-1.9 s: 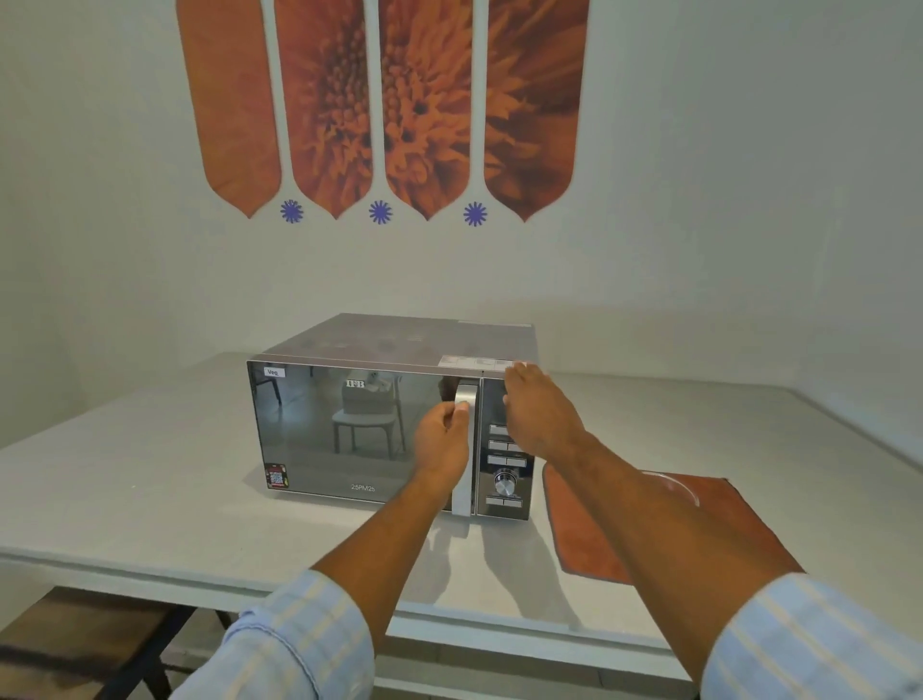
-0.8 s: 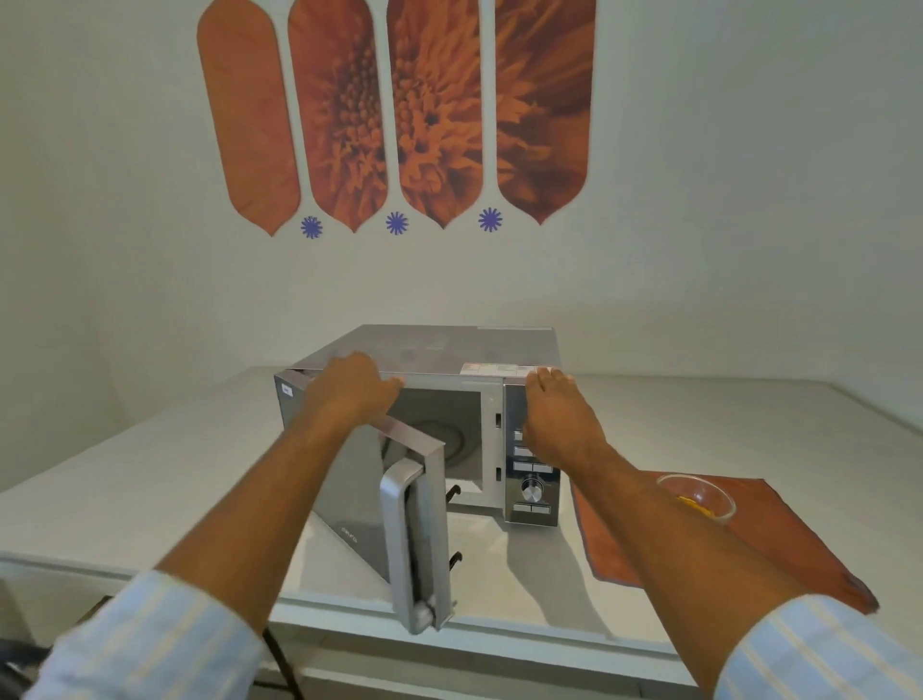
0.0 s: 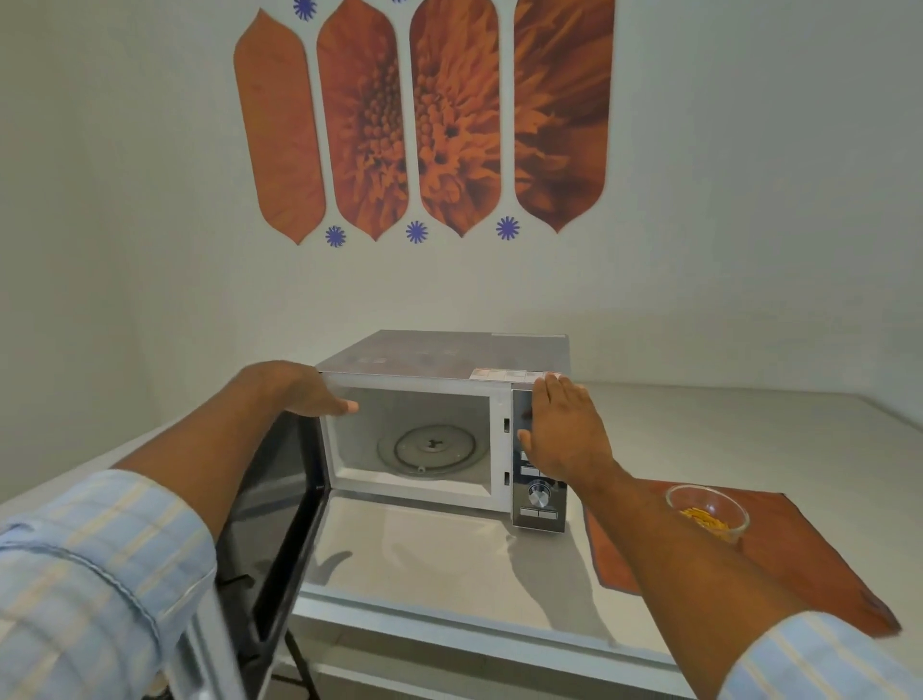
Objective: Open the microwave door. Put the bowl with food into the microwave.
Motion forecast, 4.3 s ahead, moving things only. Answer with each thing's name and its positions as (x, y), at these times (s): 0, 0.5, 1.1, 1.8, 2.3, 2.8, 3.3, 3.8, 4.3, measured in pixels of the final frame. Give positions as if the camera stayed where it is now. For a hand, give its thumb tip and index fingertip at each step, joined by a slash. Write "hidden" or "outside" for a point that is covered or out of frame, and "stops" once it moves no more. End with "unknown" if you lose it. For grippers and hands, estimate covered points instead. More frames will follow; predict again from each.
microwave door: (267, 527) (207, 523) (218, 509) stops
glass bowl with yellow food: (707, 515) (707, 515) (707, 515) (707, 515) (705, 512) (684, 497) (582, 486) (452, 480) (411, 453)
left hand: (357, 402)/(309, 388) (326, 421)/(276, 431) (449, 421)/(439, 410) (676, 466)/(664, 446) (674, 511)/(687, 501) (647, 492)/(656, 483) (553, 485)/(572, 468) (422, 491)/(426, 468) (383, 432)/(409, 441)
right hand: (517, 430)/(540, 382) (515, 430)/(541, 382) (515, 426)/(549, 375) (713, 472)/(753, 451) (728, 519)/(730, 505) (701, 504)/(710, 486) (608, 495)/(618, 469) (477, 485)/(490, 462) (437, 447)/(449, 441)

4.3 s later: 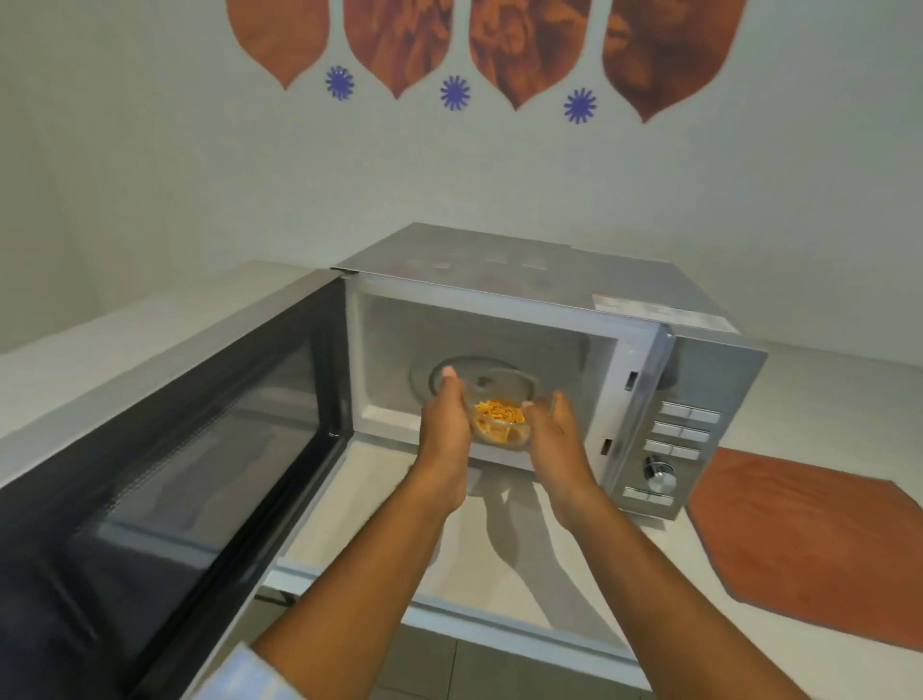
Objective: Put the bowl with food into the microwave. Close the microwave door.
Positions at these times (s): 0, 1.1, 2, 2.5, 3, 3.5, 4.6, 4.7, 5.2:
microwave door: (195, 469) (195, 469) (195, 469) (195, 469) (195, 469) (225, 492) (454, 417) (454, 410) (461, 397)
glass bowl with yellow food: (500, 410) (481, 365) (484, 371) (484, 371) (484, 371) (484, 371) hidden hidden hidden
left hand: (451, 373)/(485, 389) (440, 309)/(448, 337) (416, 339)/(416, 341) (446, 360)/(421, 322) (225, 422)/(252, 271) (132, 470)/(194, 369) (598, 376)/(585, 325) (599, 368)/(589, 319) (587, 352)/(588, 304)
right hand: (528, 402)/(536, 392) (499, 348)/(510, 347) (496, 346)/(520, 329) (485, 381)/(525, 329) (638, 344)/(679, 299) (647, 383)/(690, 342) (697, 357)/(686, 332) (687, 358)/(686, 327) (677, 343)/(684, 339)

